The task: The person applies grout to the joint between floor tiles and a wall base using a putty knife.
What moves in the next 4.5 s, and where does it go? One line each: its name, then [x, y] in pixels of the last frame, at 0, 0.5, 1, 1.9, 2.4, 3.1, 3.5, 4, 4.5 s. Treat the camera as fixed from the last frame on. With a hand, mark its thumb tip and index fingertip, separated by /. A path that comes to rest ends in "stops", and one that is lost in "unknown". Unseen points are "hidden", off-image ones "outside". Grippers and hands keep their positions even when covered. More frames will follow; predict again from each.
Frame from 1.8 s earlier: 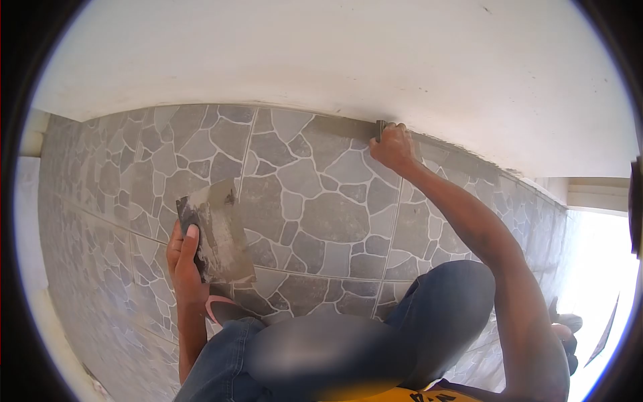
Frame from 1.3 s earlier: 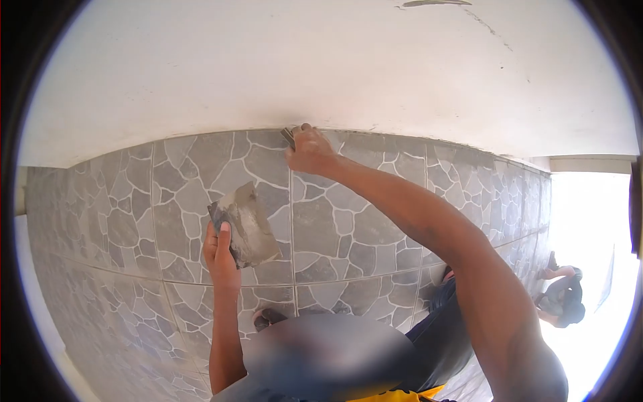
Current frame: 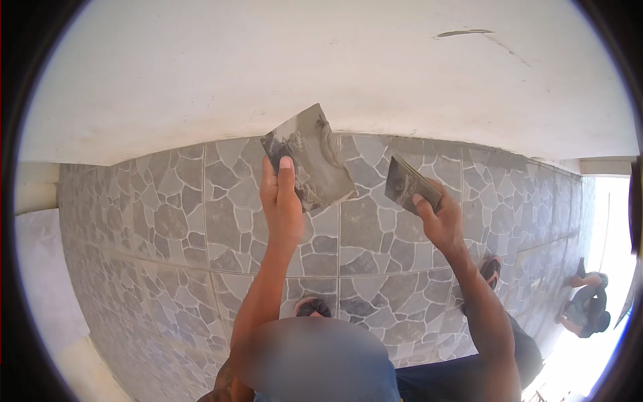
flat metal putty scraper: [309, 159] [328, 176] [341, 189] [356, 194] [347, 189] [333, 183] [290, 189] [310, 196] [333, 186]
thick ribbed rubber grout spreader: [411, 187] [367, 195] [362, 196] [383, 197] [382, 191] [368, 190] [399, 176] [400, 175] [370, 189]
left hand: [287, 160]/[289, 148] [314, 190]/[315, 173] [320, 197]/[327, 177] [343, 205]/[341, 193] [311, 202]/[330, 182] [307, 199]/[318, 181] [279, 195]/[278, 190] [296, 189]/[304, 183] [319, 176]/[328, 168]
right hand: [417, 202]/[416, 183] [392, 193]/[371, 186] [383, 188]/[363, 186] [385, 180]/[365, 180] [392, 182]/[369, 176] [392, 188]/[369, 179] [415, 180]/[402, 172] [412, 185]/[407, 172] [384, 211]/[376, 182]

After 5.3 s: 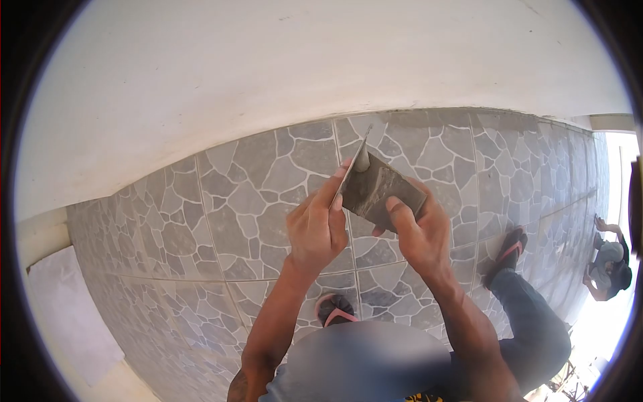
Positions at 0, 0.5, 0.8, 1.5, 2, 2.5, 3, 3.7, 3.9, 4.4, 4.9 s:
flat metal putty scraper: [353, 166] [339, 173] [333, 196] [266, 198] stops
thick ribbed rubber grout spreader: [382, 192] [370, 186] [378, 173] [427, 123] [410, 113] [347, 121] [379, 128] [387, 125] [441, 116] [329, 122] [315, 148]
left hand: [340, 196]/[331, 174] [331, 197]/[329, 174] [324, 212]/[319, 193] [255, 201]/[251, 199] stops
right hand: [395, 200]/[391, 185] [385, 192]/[377, 179] [402, 177]/[383, 170] [426, 121]/[433, 129] [405, 115]/[418, 123] [332, 133]/[353, 127] [376, 132]/[386, 127] [387, 134]/[392, 116] [436, 120]/[445, 116] [315, 133]/[334, 121] [315, 141]/[316, 144]

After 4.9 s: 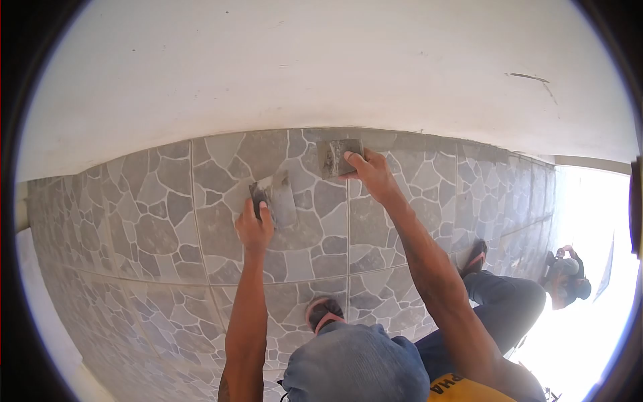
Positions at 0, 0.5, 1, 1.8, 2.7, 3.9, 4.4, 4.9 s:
flat metal putty scraper: [273, 200] [273, 199] [274, 197] [155, 322] [210, 180] [196, 213] [194, 179] [192, 175]
thick ribbed rubber grout spreader: [344, 158] [389, 183] [393, 188] [443, 142] [361, 151] [224, 138] [212, 155] [238, 191]
left hand: [262, 204]/[255, 201] [264, 205]/[258, 200] [263, 201]/[256, 200] [147, 340]/[138, 332] [198, 170]/[198, 166] [183, 204]/[190, 206] [180, 171]/[192, 168] [178, 170]/[190, 161]
right hand: [350, 152]/[342, 154] [405, 186]/[394, 180] [407, 193]/[397, 185] [436, 145]/[444, 144] [376, 149]/[366, 150] [212, 153]/[222, 145] [216, 185]/[221, 154] [261, 214]/[245, 187]

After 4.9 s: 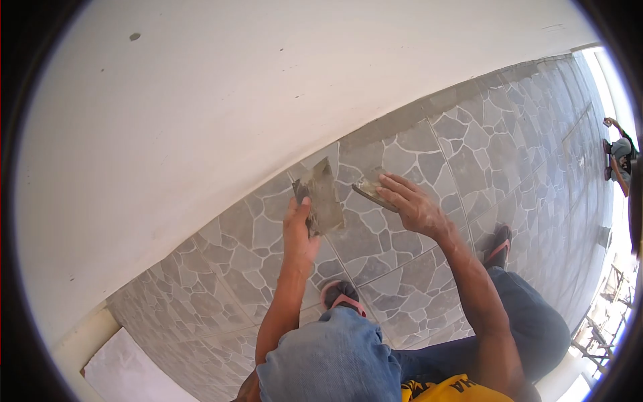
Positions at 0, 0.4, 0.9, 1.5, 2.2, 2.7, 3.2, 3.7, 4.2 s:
flat metal putty scraper: [320, 198] [365, 176] [369, 174] [351, 197] [277, 331] [213, 364] [183, 387] outside outside
thick ribbed rubber grout spreader: [376, 192] [431, 195] [427, 186] [401, 208] [358, 309] [308, 355] [334, 332] [335, 382] [351, 380]
left hand: [305, 200]/[308, 188] [357, 186]/[352, 185] [364, 184]/[355, 181] [353, 233]/[330, 223] [259, 352]/[260, 351] [173, 377]/[171, 331] outside/[142, 367] outside outside
right hand: [402, 202]/[384, 186] [440, 204]/[436, 192] [444, 180]/[431, 179] [418, 211]/[409, 198] [405, 303]/[362, 280] [327, 360]/[313, 366] [358, 354]/[352, 320] [364, 398]/[350, 357] [382, 388]/[357, 357]

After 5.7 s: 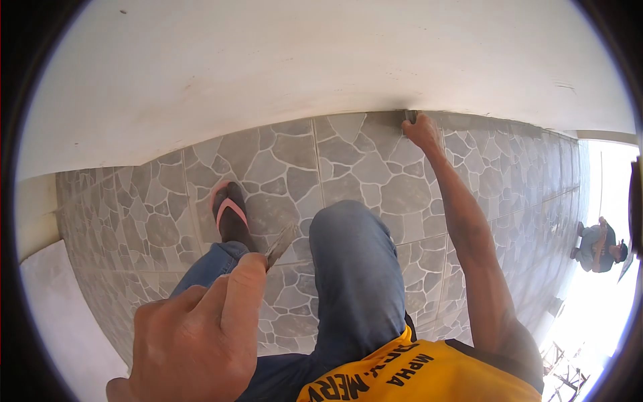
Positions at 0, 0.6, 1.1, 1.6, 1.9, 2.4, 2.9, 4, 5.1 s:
flat metal putty scraper: [280, 247] [257, 238] [274, 242] [242, 236] [257, 229] [265, 234] [255, 240] [218, 227] [216, 217]
thick ribbed rubber grout spreader: [410, 118] [315, 123] [425, 116] [290, 124] [349, 129] [421, 114] [440, 120] [325, 121] [333, 125]
left hand: [247, 298]/[249, 273] [222, 292]/[222, 266] [242, 293]/[245, 264] [224, 274]/[227, 249] [232, 277]/[233, 248] [238, 275]/[239, 248] [231, 283]/[231, 255] [195, 273]/[195, 250] [195, 266]/[190, 244]
right hand: [406, 122]/[415, 122] [311, 136]/[321, 126] [419, 118]/[428, 119] [279, 140]/[296, 128] [351, 133]/[359, 131] [417, 118]/[425, 118] [436, 118]/[442, 124] [317, 131]/[327, 122] [327, 137]/[338, 128]

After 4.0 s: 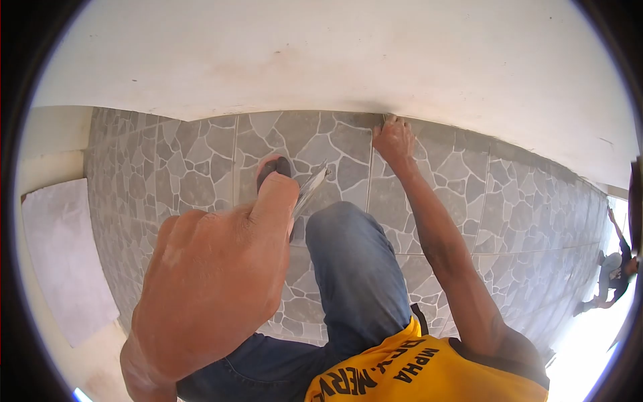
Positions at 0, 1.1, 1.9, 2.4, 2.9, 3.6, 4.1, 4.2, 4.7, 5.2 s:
flat metal putty scraper: [309, 191] [319, 179] [320, 186] [308, 179] [307, 178] [275, 168] [205, 169] [200, 166] [256, 170] [315, 150]
thick ribbed rubber grout spreader: [388, 121] [395, 126] [364, 136] [385, 125] [377, 116] [397, 151] [396, 156] [393, 157] [412, 155] [388, 200]
left hand: [270, 232]/[277, 208] [277, 224]/[277, 201] [278, 233]/[276, 206] [273, 218]/[273, 186] [278, 214]/[273, 183] [246, 189]/[241, 160] [185, 156]/[167, 128] [181, 155]/[163, 127] [226, 143]/[240, 145] [287, 125]/[285, 106]
right hand: [379, 128]/[389, 122] [387, 136]/[398, 130] [355, 158]/[360, 148] [376, 143]/[384, 131] [367, 127]/[373, 124] [399, 152]/[401, 154] [401, 159]/[399, 160] [398, 158]/[395, 158] [425, 182]/[415, 158] [405, 222]/[421, 204]

